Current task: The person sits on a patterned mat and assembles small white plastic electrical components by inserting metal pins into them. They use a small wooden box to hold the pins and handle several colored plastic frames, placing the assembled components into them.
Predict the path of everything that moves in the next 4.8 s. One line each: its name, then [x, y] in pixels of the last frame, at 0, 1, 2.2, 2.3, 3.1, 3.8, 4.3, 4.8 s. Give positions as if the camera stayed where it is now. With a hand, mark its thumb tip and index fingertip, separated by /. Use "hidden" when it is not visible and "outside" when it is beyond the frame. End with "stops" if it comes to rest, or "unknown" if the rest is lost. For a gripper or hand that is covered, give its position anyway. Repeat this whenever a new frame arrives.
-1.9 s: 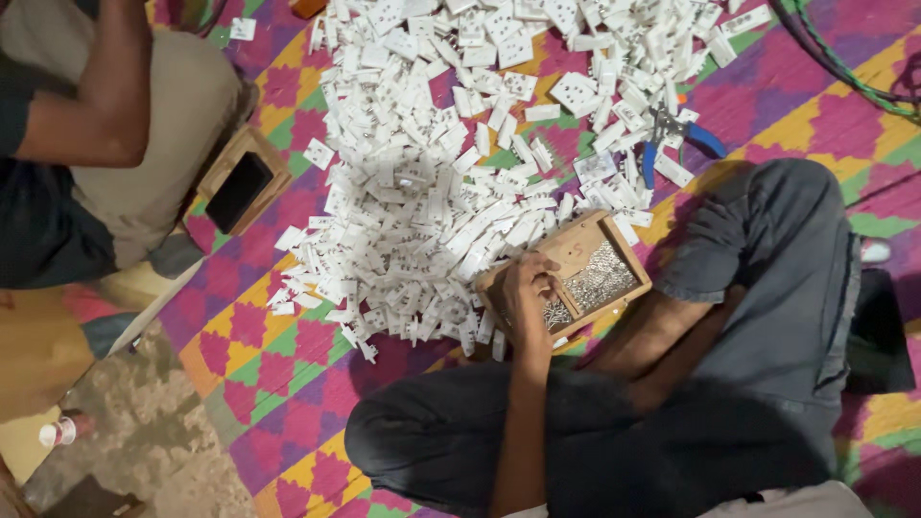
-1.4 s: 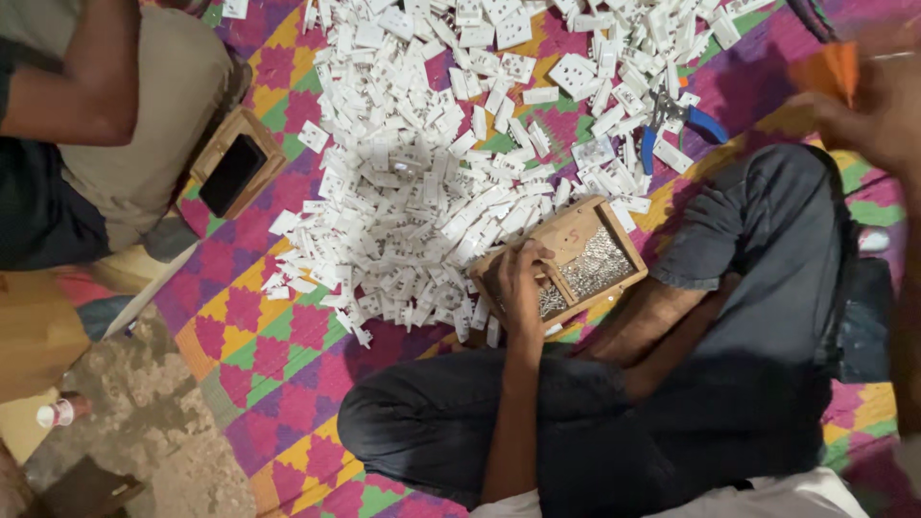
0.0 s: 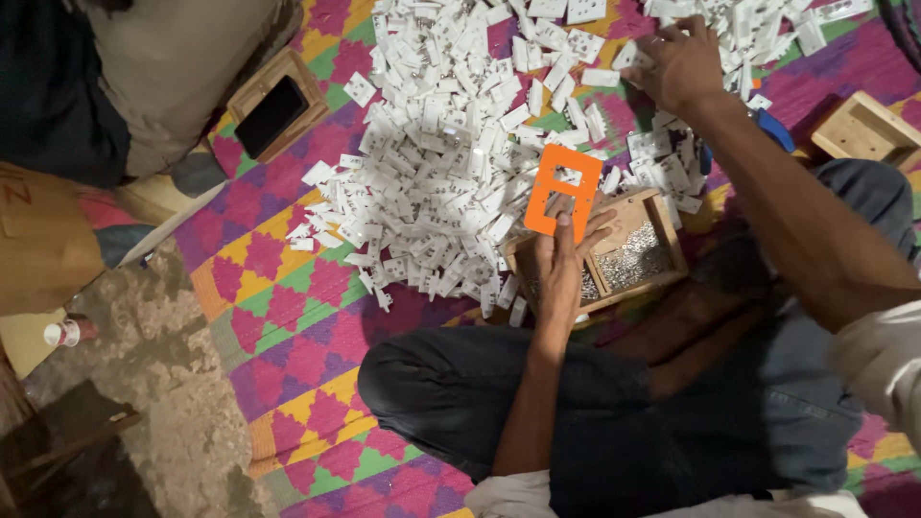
orange plastic faceplate: [563, 191] [557, 205] [590, 216] [559, 213] [586, 216] [573, 217] [569, 218] [552, 217]
square white socket module: hidden [558, 217] [594, 233] [564, 229] [587, 231] [575, 232] [573, 230] [563, 232]
left hand: [563, 216]/[574, 190] [564, 237]/[516, 209] [601, 242]/[580, 215] [577, 235]/[554, 212] [593, 246]/[587, 225] [586, 245]/[574, 228] [579, 245]/[563, 222] [558, 221]/[542, 205]
right hand: [630, 68]/[643, 34] [593, 292]/[588, 272] [626, 214]/[615, 222] [622, 250]/[619, 245] [614, 235]/[610, 233] [598, 242]/[614, 232] [600, 250]/[603, 232] [604, 122]/[602, 94]

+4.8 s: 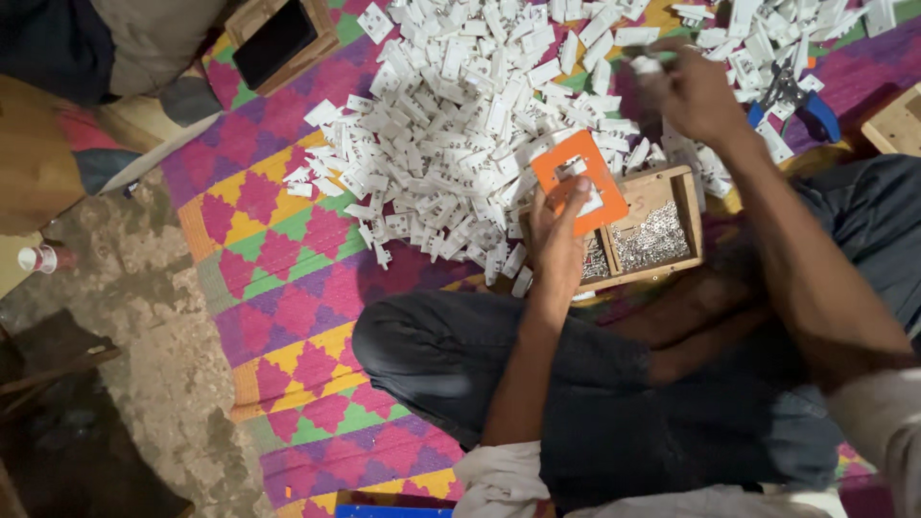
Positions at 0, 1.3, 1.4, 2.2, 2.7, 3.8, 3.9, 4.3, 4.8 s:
orange plastic faceplate: [578, 181] [560, 194] [556, 198] [607, 211] [606, 208] [590, 211] [593, 212] [602, 206] [601, 208]
square white socket module: [589, 199] [574, 213] [571, 215] [609, 231] [606, 228] hidden hidden hidden hidden
narrow white switch module: [646, 66] [555, 182] [551, 186] [606, 196] [608, 193] [590, 198] [594, 200] [603, 198] [602, 198]
left hand: [585, 185]/[568, 167] [569, 191]/[546, 171] [568, 192]/[548, 173] [620, 209]/[605, 184] [617, 208]/[605, 185] [597, 208]/[584, 187] [601, 208]/[580, 187] [611, 209]/[594, 191] [607, 209]/[590, 186]
right hand: [645, 82]/[647, 50] [595, 277]/[596, 271] [584, 275]/[583, 265] [638, 196]/[633, 188] [648, 174]/[639, 186] [653, 220]/[648, 209] [650, 201]/[644, 197] [631, 195]/[626, 192] [628, 194]/[626, 188]

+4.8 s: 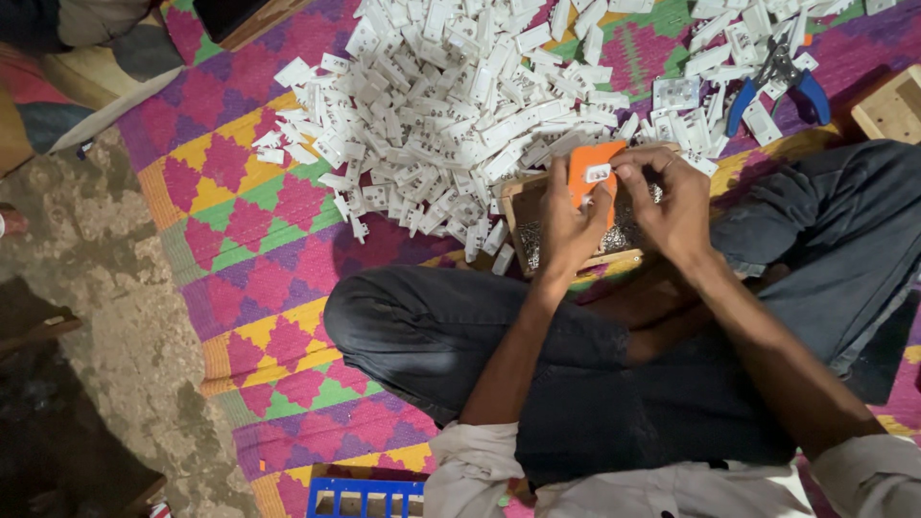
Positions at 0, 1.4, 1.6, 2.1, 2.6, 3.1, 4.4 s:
orange plastic faceplate: [596, 183] [591, 192] [590, 192] [623, 146] [564, 175] [577, 179] [571, 166]
square white socket module: hidden [594, 212] [593, 211] [610, 153] [554, 162] [571, 166] [563, 155]
narrow white switch module: [597, 173] [589, 175] [588, 175] [644, 138] [577, 193] [586, 200] [583, 184]
left hand: [602, 185]/[585, 160] [597, 189]/[585, 157] [596, 188]/[581, 154] [598, 178]/[584, 150] [585, 166]/[562, 144] [601, 179]/[585, 157] [578, 171]/[563, 155]
right hand: [625, 170]/[623, 162] [611, 199]/[626, 188] [610, 199]/[621, 186] [675, 138]/[666, 160] [590, 255]/[581, 238] [617, 197]/[605, 185] [623, 226]/[649, 215]

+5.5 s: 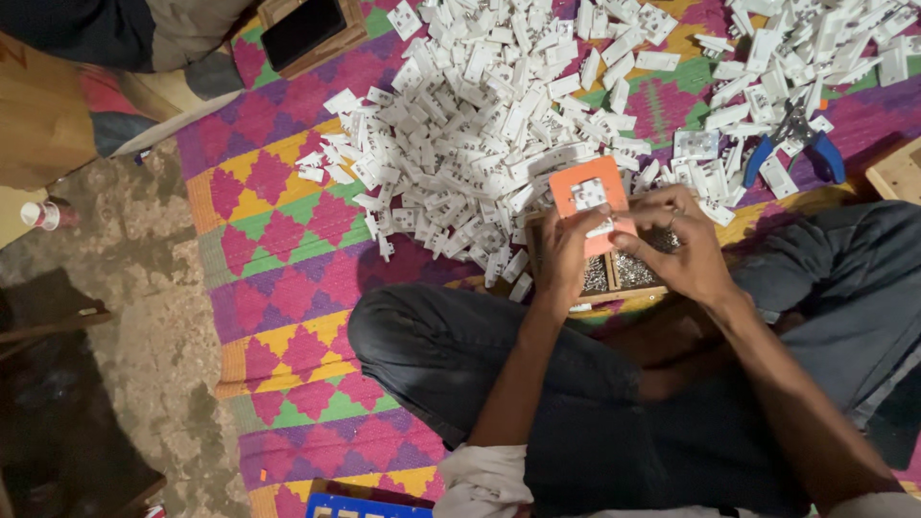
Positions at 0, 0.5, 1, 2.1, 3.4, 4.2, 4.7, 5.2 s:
orange plastic faceplate: [593, 206] [587, 206] [528, 192] [617, 225] [610, 228] [611, 228] [611, 228] [619, 223]
square white socket module: [589, 194] [581, 194] [520, 185] [616, 213] [610, 218] [610, 216] [612, 219] [619, 220]
narrow white switch module: [599, 226] [596, 226] hidden [621, 247] [616, 248] stops
left hand: [601, 214]/[591, 197] [600, 210]/[590, 193] [540, 196]/[516, 176] [632, 233]/[618, 200] [621, 234]/[609, 204] [622, 236]/[613, 211] [619, 238]/[614, 201] [622, 237]/[615, 199]
right hand: [618, 244]/[626, 225] [615, 247]/[621, 229] [597, 287]/[591, 265] [645, 216]/[631, 220] [638, 223]/[637, 212] [634, 225]/[645, 214] [641, 219]/[640, 208] [641, 223]/[639, 215]

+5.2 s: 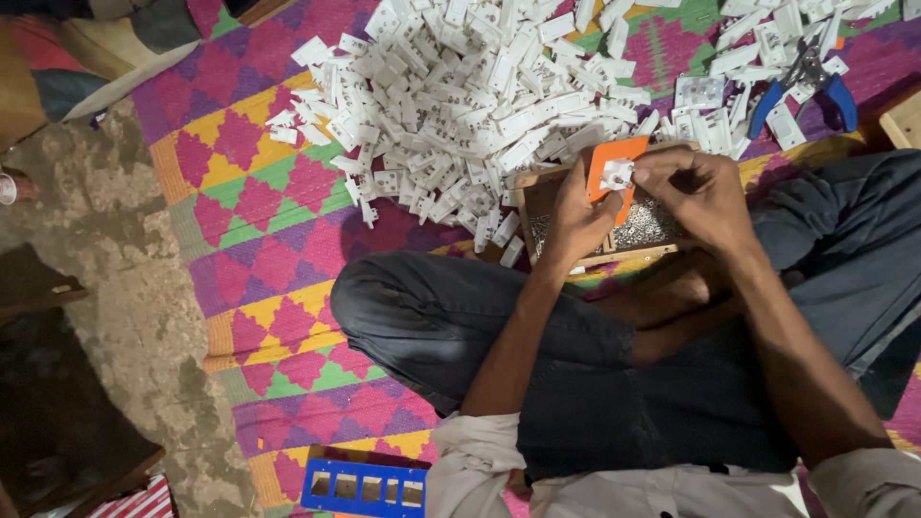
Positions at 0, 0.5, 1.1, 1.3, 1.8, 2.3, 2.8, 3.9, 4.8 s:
orange plastic faceplate: [616, 177] [604, 185] [659, 173] [745, 153] outside [846, 115] outside hidden hidden
square white socket module: [616, 174] [601, 171] [658, 163] [748, 144] outside hidden hidden hidden hidden
narrow white switch module: [608, 206] [605, 207] [661, 198] [743, 175] outside hidden hidden hidden hidden
small wooden switch box: [904, 119] [904, 119] [904, 119] [904, 119] outside [891, 82] outside hidden hidden
red plastic faceplate: hidden hidden hidden hidden hidden hidden hidden outside [597, 161]
left hand: [619, 192]/[611, 151] [617, 191]/[614, 171] [640, 184]/[620, 147] [628, 171]/[624, 150] [624, 167]/[617, 154] [628, 170]/[624, 164] [612, 161]/[605, 151] [629, 170]/[623, 161] [622, 176]/[611, 123]
right hand: [639, 177]/[637, 168] [630, 189]/[634, 167] [698, 167]/[689, 161] outside outside [869, 133]/[869, 75] outside [898, 59]/outside [663, 158]/[638, 167]

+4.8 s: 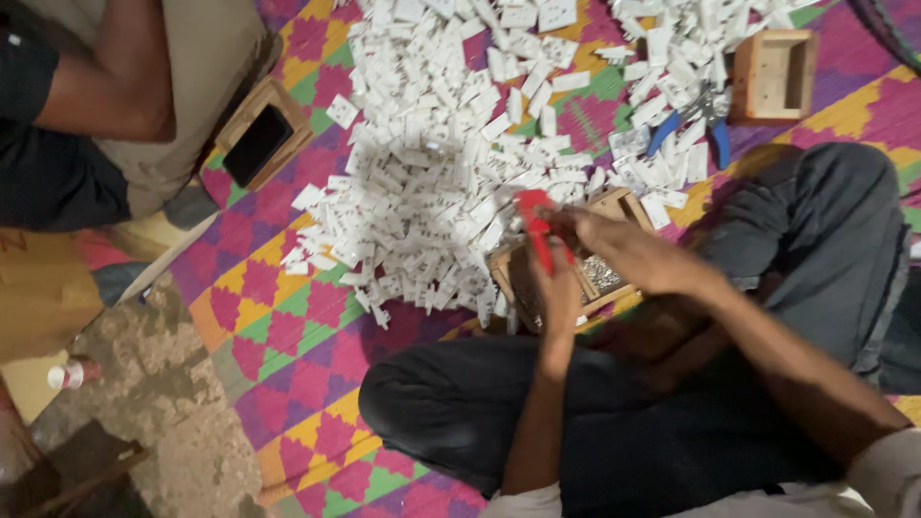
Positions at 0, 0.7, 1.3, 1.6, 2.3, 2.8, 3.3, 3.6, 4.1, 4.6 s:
red plastic faceplate: [538, 230] [525, 211] [530, 216] [537, 216] [538, 223] [511, 227] [557, 225] [564, 225] stops
square white socket module: hidden hidden hidden [641, 148] [543, 242] [522, 236] [562, 244] [570, 242] stops
left hand: [562, 238]/[541, 199] [533, 221]/[529, 191] [539, 225]/[537, 195] [545, 226]/[542, 199] [519, 238]/[520, 209] [545, 238]/[508, 219] [585, 250]/[565, 224] [590, 250]/[578, 231] stops

